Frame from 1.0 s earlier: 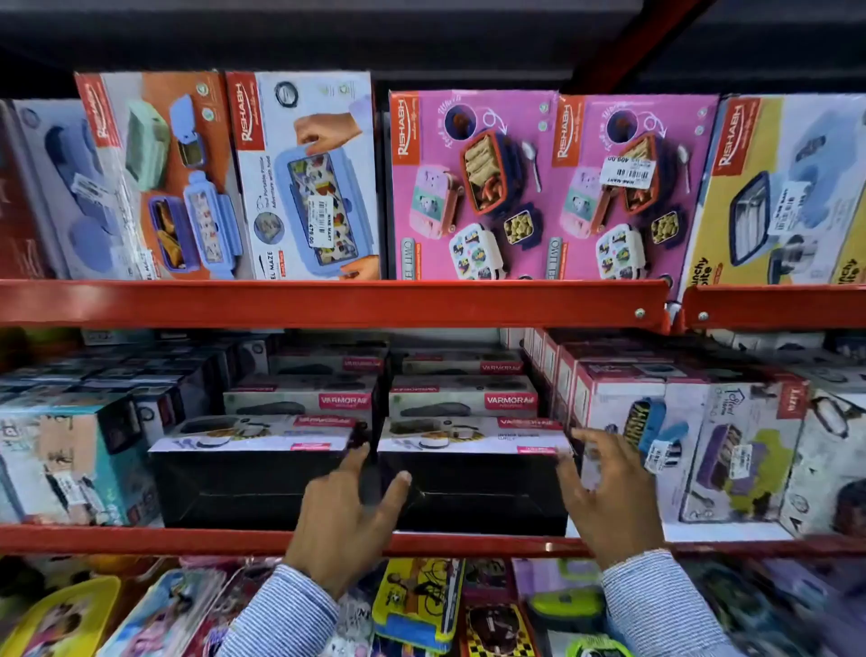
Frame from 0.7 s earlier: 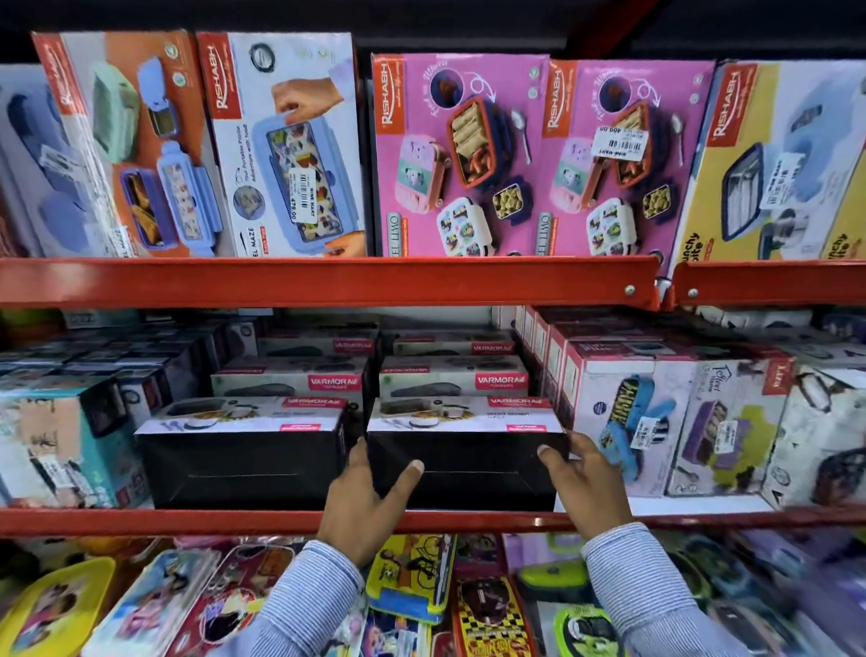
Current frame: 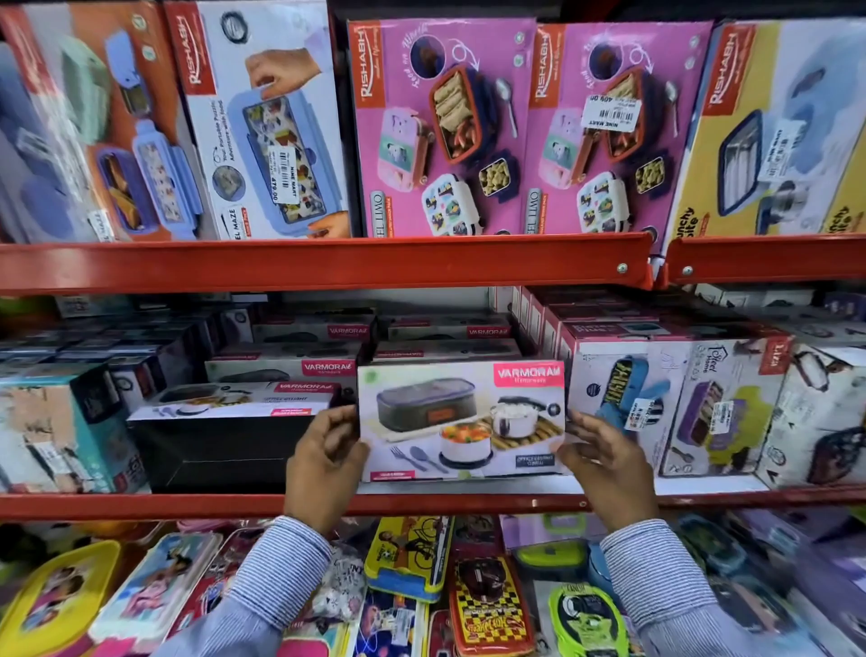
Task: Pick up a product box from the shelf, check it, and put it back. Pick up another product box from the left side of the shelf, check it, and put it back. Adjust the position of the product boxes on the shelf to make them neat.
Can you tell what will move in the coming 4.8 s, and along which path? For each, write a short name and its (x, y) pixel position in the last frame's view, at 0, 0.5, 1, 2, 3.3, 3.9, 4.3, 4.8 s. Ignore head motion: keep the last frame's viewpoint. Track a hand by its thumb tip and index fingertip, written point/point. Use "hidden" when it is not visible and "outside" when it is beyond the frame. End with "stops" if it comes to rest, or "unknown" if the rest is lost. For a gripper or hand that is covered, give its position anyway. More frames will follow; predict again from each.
white Varmora lunch box carton: (461, 420) (468, 439) stops
white Varmora lunch box carton: (233, 438) (233, 438) (233, 438) (223, 404) (250, 442) (243, 440) stops
left hand: (368, 444)/(361, 417) (387, 483)/(370, 435) (197, 479)/(174, 451) (131, 428)/(127, 407) (162, 479)/(159, 450) (203, 468)/(204, 459) (407, 501)/(366, 455) (404, 481)/(371, 451)
right hand: (553, 450)/(563, 418) (559, 476)/(570, 449) (363, 467)/(370, 440) (318, 422)/(335, 398) (323, 485)/(348, 455) (444, 503)/(449, 485) (543, 497)/(570, 468) (535, 489)/(559, 455)

